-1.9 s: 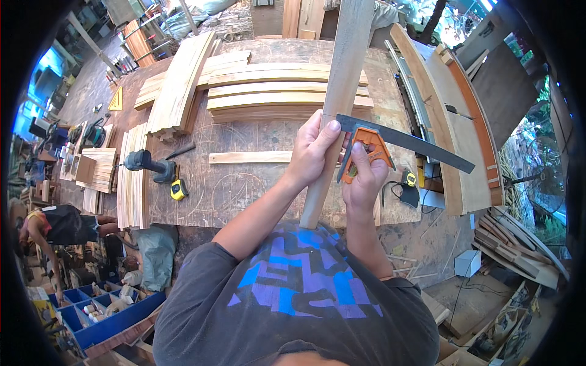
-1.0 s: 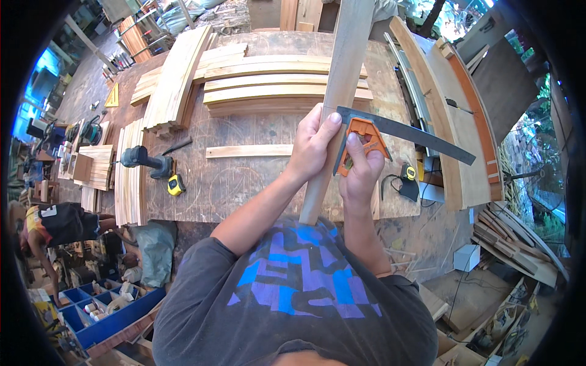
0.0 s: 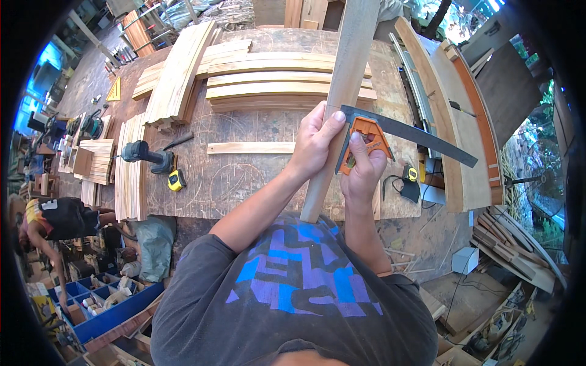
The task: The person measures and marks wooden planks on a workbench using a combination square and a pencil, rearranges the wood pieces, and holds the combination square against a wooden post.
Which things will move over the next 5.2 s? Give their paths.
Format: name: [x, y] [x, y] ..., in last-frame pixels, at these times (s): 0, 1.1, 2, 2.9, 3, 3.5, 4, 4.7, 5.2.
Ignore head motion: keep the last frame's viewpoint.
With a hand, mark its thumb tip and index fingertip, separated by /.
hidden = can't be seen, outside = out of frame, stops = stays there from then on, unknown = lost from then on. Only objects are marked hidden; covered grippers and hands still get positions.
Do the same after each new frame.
left hand: [342, 111]/[348, 112] [344, 112]/[349, 116] [350, 113]/[353, 111] [353, 109]/[356, 114] [350, 111]/[356, 111] [347, 109]/[351, 114] [347, 110]/[351, 115] [350, 111]/[353, 117] [354, 113]/[354, 120]
right hand: [355, 134]/[356, 122] [356, 134]/[357, 122] [358, 132]/[361, 121] [359, 131]/[360, 119] [359, 132]/[361, 120] [368, 131]/[362, 123] [369, 130]/[361, 122] [370, 132]/[363, 124] [374, 134]/[362, 130]

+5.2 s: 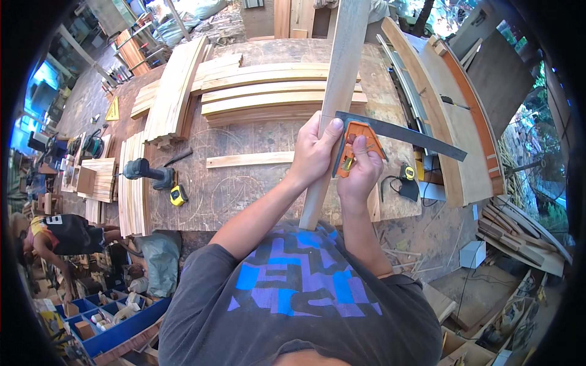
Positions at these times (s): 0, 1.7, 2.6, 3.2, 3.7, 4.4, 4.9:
long wooden plank: [339, 96] [332, 123] [330, 115] [324, 182] [325, 196] [318, 206] [316, 205]
orange combination square: [362, 138] [325, 155] [333, 150] [321, 212] [321, 223] [318, 228] [317, 228]
left hand: [340, 118]/[341, 125] [329, 132]/[316, 129] [333, 126]/[335, 130] [322, 200]/[320, 191] [319, 216]/[322, 196] [316, 218]/[312, 206] [316, 218]/[311, 210]
right hand: [362, 137]/[351, 133] [351, 143]/[352, 119] [349, 148]/[350, 139] [324, 197]/[322, 197] [324, 207]/[321, 207] [321, 212]/[319, 221] [320, 211]/[319, 220]

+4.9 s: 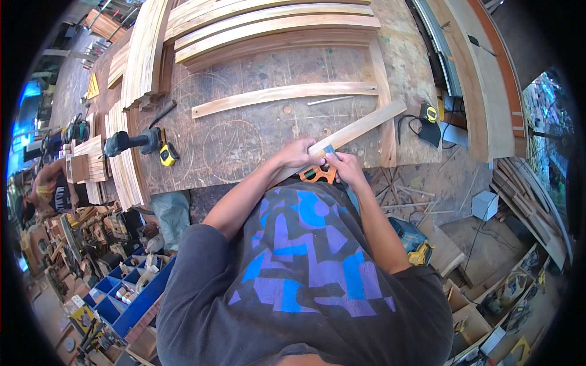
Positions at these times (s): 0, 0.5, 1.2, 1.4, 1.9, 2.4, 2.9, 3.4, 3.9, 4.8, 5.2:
long wooden plank: [322, 146] [322, 141] [304, 139] [303, 119] [301, 94] [298, 93] [297, 96] stops
orange combination square: [324, 173] [324, 166] [301, 166] [300, 146] [292, 119] stops
left hand: [323, 162]/[318, 152] [322, 156]/[315, 143] [298, 156]/[297, 134] [297, 138]/[297, 111] [291, 105]/[292, 87] [293, 97]/[295, 82] [295, 90]/[296, 85] [294, 94]/[295, 88] [294, 94]/[294, 88] [291, 101]/[295, 85] [291, 101]/[295, 85]
right hand: [328, 154]/[326, 164] [328, 148]/[328, 153] [307, 148]/[309, 150] [307, 129]/[310, 130] [301, 104]/[308, 109] [300, 99]/[306, 105] [300, 102]/[306, 108] [298, 104]/[303, 111] [299, 104]/[303, 110] [300, 103]/[303, 111] [307, 108]/[303, 114]

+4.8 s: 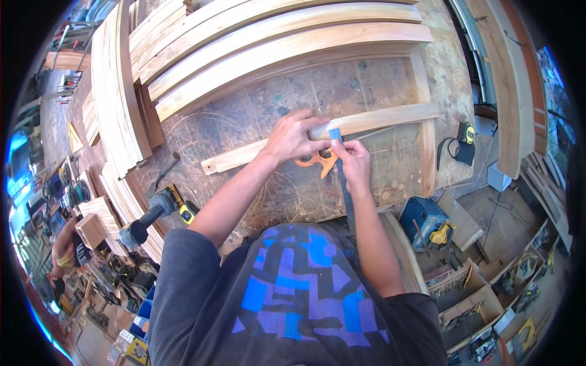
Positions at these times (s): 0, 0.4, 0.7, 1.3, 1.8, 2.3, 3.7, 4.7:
orange combination square: [325, 159] [327, 158] [326, 158] [326, 157] [327, 156] [328, 154] [330, 153] [319, 142]
pale wooden pencil: [370, 135] [370, 135] [370, 135] [370, 135] [370, 135] [368, 135] [353, 99] [338, 115]
left hand: [326, 144]/[326, 119] [325, 144]/[326, 119] [325, 144]/[326, 120] [305, 151]/[297, 147] [308, 143]/[312, 146] [311, 141]/[314, 144] [312, 141]/[315, 144] [321, 148]/[327, 144]
right hand: [335, 140]/[338, 148] [343, 146]/[338, 150] [338, 145]/[331, 152] [338, 143]/[332, 152] [337, 143]/[332, 153] [361, 144]/[361, 139] [346, 99]/[342, 101] [326, 121]/[325, 109]

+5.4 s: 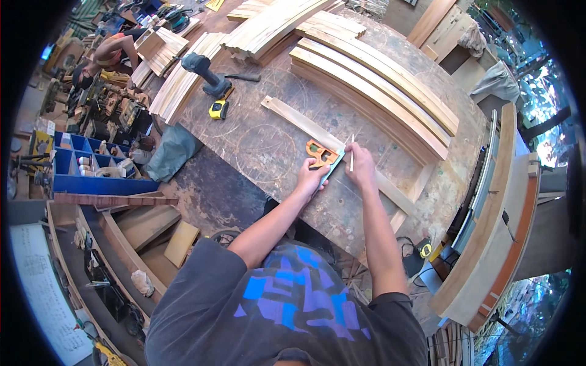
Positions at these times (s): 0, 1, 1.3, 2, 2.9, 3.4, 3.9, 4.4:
long wooden plank: [341, 148] [307, 160] [308, 162] stops
orange combination square: [327, 158] [298, 147] [293, 151] [294, 156] stops
pale wooden pencil: [353, 154] [317, 184] [321, 183] [322, 196] [323, 195] stops
left hand: [328, 166]/[318, 161] [293, 160]/[288, 141] [289, 163]/[283, 146] [289, 169]/[284, 151] stops
right hand: [348, 164]/[349, 151] [314, 177]/[320, 171] [323, 176]/[326, 168] [317, 182]/[318, 175] stops

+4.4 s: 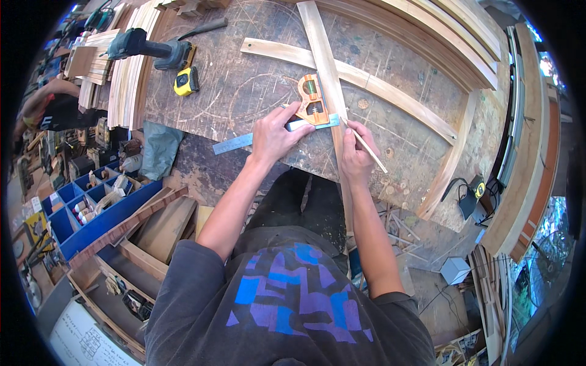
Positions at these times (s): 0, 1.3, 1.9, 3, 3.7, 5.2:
long wooden plank: [339, 116] [338, 116] [338, 116] [347, 134] [401, 128] [418, 131]
orange combination square: [315, 109] [315, 110] [314, 109] [255, 152] [247, 146] [239, 101]
pale wooden pencil: [366, 146] [366, 148] [366, 147] [349, 159] [460, 213] [445, 171]
left hand: [312, 128]/[300, 104] [313, 129]/[301, 105] [312, 128]/[300, 104] [259, 166]/[242, 148] [252, 163]/[237, 150] [250, 119]/[235, 108]
right hand: [349, 132]/[350, 124] [349, 130]/[349, 126] [350, 130]/[349, 127] [342, 152]/[357, 145] [453, 190]/[469, 192] [440, 162]/[448, 153]

